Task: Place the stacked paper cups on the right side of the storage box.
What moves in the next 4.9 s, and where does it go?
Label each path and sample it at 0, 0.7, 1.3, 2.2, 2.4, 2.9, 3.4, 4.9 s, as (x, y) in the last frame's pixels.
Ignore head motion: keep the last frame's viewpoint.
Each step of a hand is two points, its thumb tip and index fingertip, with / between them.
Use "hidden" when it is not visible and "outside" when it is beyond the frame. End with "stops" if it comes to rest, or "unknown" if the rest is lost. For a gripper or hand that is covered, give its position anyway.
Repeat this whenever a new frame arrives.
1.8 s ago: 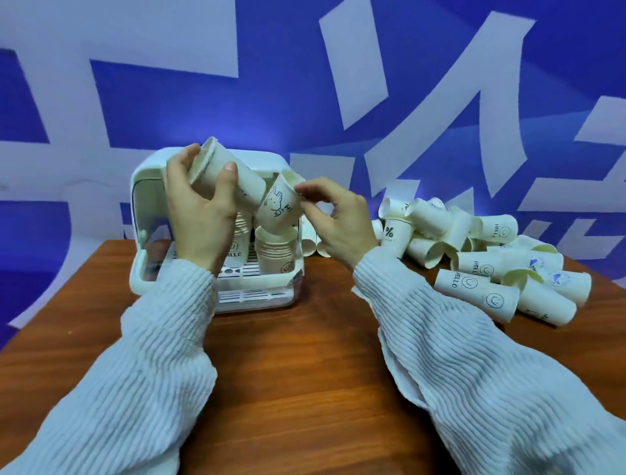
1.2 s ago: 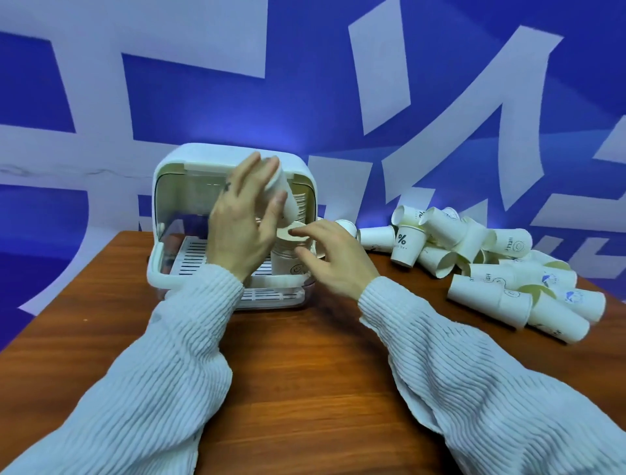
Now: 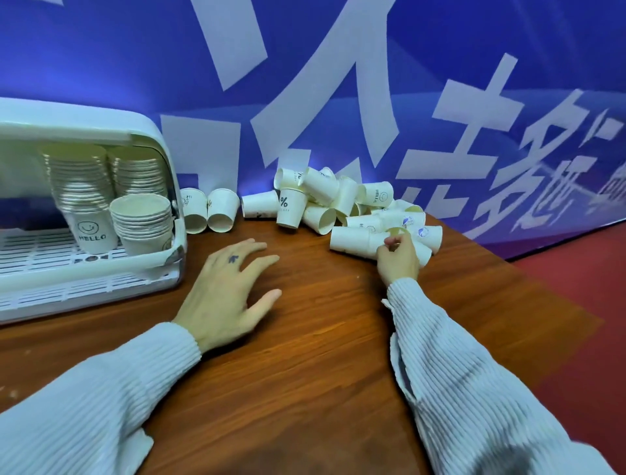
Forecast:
smiley HELLO paper cup: (349, 241) (258, 283) (65, 151) (106, 160) (118, 153) hidden hidden hidden
smiley HELLO paper cup: (378, 246) (270, 262) (176, 161) (154, 203) hidden hidden hidden hidden
paper cup with percent sign: (194, 211) (194, 211) (194, 211) (194, 211) (194, 211) (194, 211) hidden (253, 277)
paper cup with percent sign: (222, 210) (222, 210) (222, 210) (222, 210) (222, 210) (222, 210) (211, 211) (269, 247)
left hand: (276, 291)/(274, 259) (276, 299)/(261, 236) (102, 140)/(22, 92) (125, 165)/(109, 137) (132, 158)/(122, 128) (178, 214)/(157, 181) (176, 210)/(151, 169) (257, 289)/(247, 233)
right hand: (385, 250)/(385, 244) (287, 265)/(285, 260) (215, 165)/(210, 156) (184, 214)/(175, 199) (194, 218)/(186, 205) (197, 194)/(203, 179) (186, 205)/(209, 195) (278, 230)/(260, 222)

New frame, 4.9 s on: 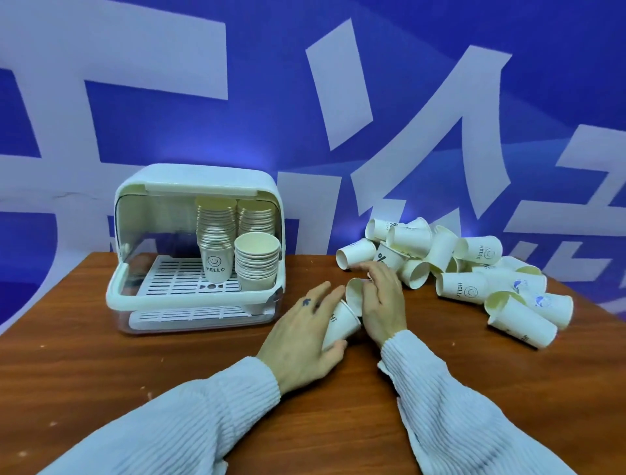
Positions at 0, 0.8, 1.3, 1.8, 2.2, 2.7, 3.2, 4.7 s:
paper cup with percent sign: (339, 324) (298, 273) (191, 198) (242, 207) (264, 243) hidden hidden hidden
paper cup with percent sign: (359, 297) (353, 283) (260, 228) (263, 246) hidden hidden hidden hidden
paper cup with black lettering: (522, 322) (522, 322) (522, 322) (522, 322) (522, 322) (522, 322) (513, 313) (387, 270)
paper cup with blue logo: (522, 285) (522, 285) (522, 285) (522, 285) (522, 285) (522, 285) (522, 285) (445, 251)
left hand: (345, 339)/(340, 282) (313, 286)/(284, 241) (210, 197)/(159, 180) (261, 217)/(232, 208) (276, 257)/(263, 226) (371, 294)/(363, 267) (454, 360)/(451, 327) (403, 269)/(371, 232)
right hand: (369, 281)/(352, 271) (364, 265)/(360, 265) (279, 211)/(274, 205) (286, 239)/(286, 242) (327, 257)/(326, 256) (375, 281)/(371, 280) (510, 335)/(534, 303) (471, 268)/(487, 255)

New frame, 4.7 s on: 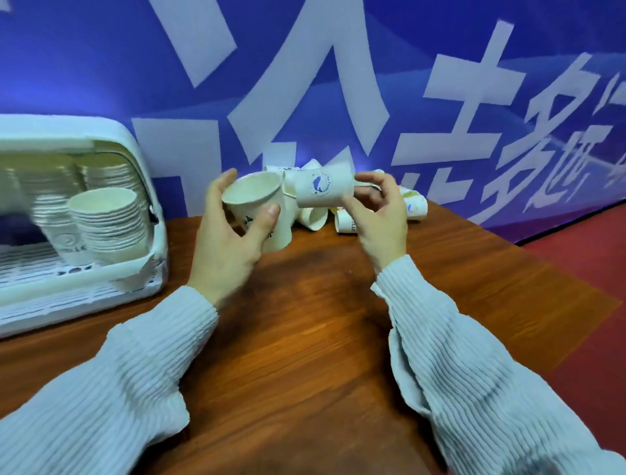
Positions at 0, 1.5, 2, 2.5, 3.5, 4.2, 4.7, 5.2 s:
paper cup with black lettering: (260, 210) (76, 173) (93, 194) hidden hidden hidden hidden hidden
smiley HELLO paper cup: (347, 221) (347, 221) (347, 221) (347, 221) (347, 221) (260, 232) (194, 231) (217, 223)
paper cup with blue logo: hidden (382, 227) (382, 227) (382, 227) (374, 214) (261, 264) (218, 271) (165, 252)
left hand: (275, 206)/(239, 172) (108, 178)/(52, 136) (125, 220)/(98, 184) (281, 257)/(279, 235) (291, 280)/(289, 253) (279, 270)/(250, 226) (242, 274)/(207, 226) (189, 242)/(160, 212)
right hand: (345, 196)/(356, 180) (123, 201)/(121, 180) (186, 221)/(183, 208) (325, 226)/(323, 217) (388, 220)/(384, 210) (288, 255)/(275, 225) (220, 229)/(213, 216) (218, 209)/(216, 211)

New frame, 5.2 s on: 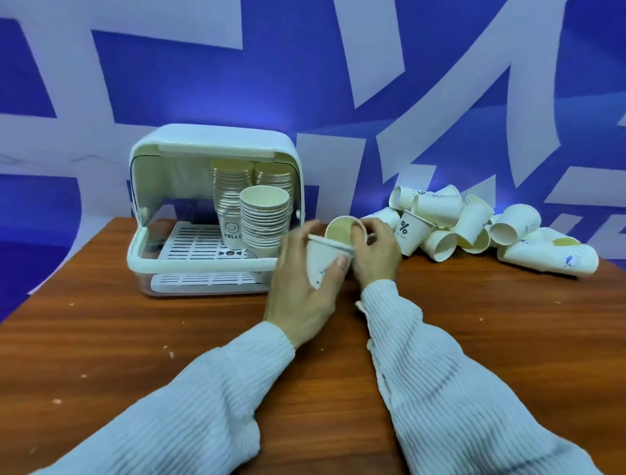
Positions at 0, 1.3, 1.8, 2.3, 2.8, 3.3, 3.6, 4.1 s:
smiley HELLO paper cup: (346, 235) (259, 204) hidden hidden hidden hidden hidden hidden
paper cup with blue logo: (328, 262) (234, 163) (262, 196) hidden hidden hidden hidden hidden
paper cup with percent sign: (411, 233) (411, 233) (411, 233) (404, 235) (324, 211) (293, 214) (266, 201) (197, 153)
white paper cup with small print: hidden hidden hidden hidden (379, 254) (379, 254) (319, 268) (321, 170)
left hand: (344, 256)/(321, 222) (255, 156)/(218, 140) (271, 193)/(246, 164) (297, 210)/(271, 173) (321, 220)/(298, 177) (311, 209)/(288, 171) (284, 182)/(255, 156) (204, 125)/(175, 136)
right hand: (356, 225)/(353, 226) (276, 189)/(260, 207) (309, 218)/(305, 205) (407, 232)/(410, 217) (352, 197)/(342, 185) (344, 176)/(335, 188) (314, 290)/(308, 245) (345, 137)/(324, 144)

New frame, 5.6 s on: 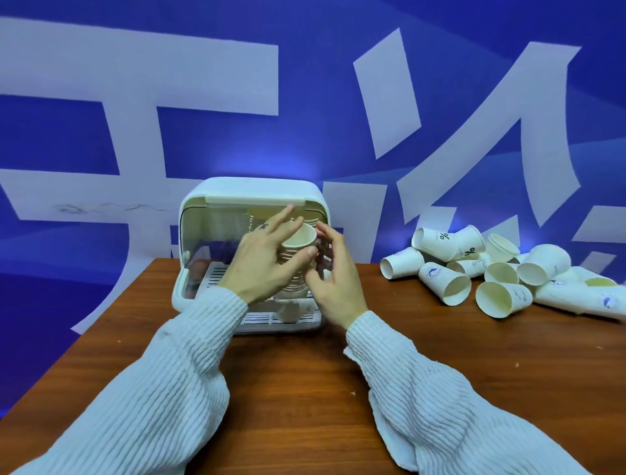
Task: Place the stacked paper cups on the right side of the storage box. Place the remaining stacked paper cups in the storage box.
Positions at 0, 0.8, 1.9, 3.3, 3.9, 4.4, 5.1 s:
paper cup with cartoon face: (504, 299) (504, 299) (504, 299) (410, 324) (382, 289) (233, 225) (249, 232)
paper cup with blue logo: (444, 283) (444, 283) (448, 287) (438, 274) (464, 256) (304, 244) (266, 282)
stack of nested paper cups: (295, 262) (228, 250) stops
left hand: (313, 250)/(302, 211) (246, 236)/(208, 210) (403, 309)/(402, 285) (421, 344)/(395, 278) (408, 296)/(364, 245) (254, 216)/(204, 197) (270, 236)/(232, 208)
right hand: (301, 263)/(316, 224) (292, 308)/(297, 263) (432, 283)/(432, 271) (451, 290)/(451, 285) (482, 247)/(484, 239) (321, 243)/(318, 234) (285, 265)/(276, 258)

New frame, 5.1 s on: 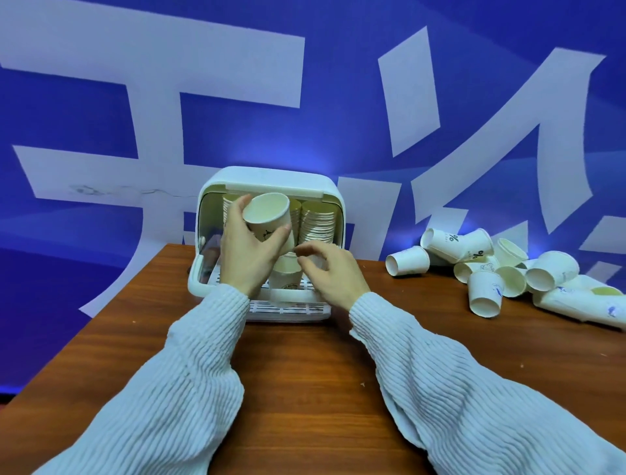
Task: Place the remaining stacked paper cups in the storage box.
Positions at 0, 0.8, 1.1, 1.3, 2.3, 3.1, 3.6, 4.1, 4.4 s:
paper cup with cartoon face: (270, 221) (298, 272) (298, 272) (298, 272) (298, 272) (298, 272) hidden hidden hidden
paper cup with blue logo: (485, 293) (461, 283) (454, 281) (429, 281) (384, 294) (260, 191) (249, 189) (290, 234) (302, 266)
paper cup with blue logo: (407, 261) (407, 261) (407, 261) (407, 261) (398, 266) (352, 201) (291, 258) (297, 271) hidden
left hand: (289, 226)/(253, 197) (360, 276)/(341, 248) (389, 322)/(385, 295) (407, 325)/(370, 284) (388, 307)/(361, 267) (269, 196)/(220, 173) (265, 192)/(215, 169) (301, 243)/(280, 203) (317, 260)/(292, 252)
right hand: (301, 256)/(292, 249) (428, 274)/(431, 262) (457, 288)/(473, 288) (443, 294)/(443, 286) (417, 265)/(417, 259) (354, 214)/(356, 208) (301, 258)/(285, 249) (321, 251)/(317, 243) (341, 260)/(336, 252)

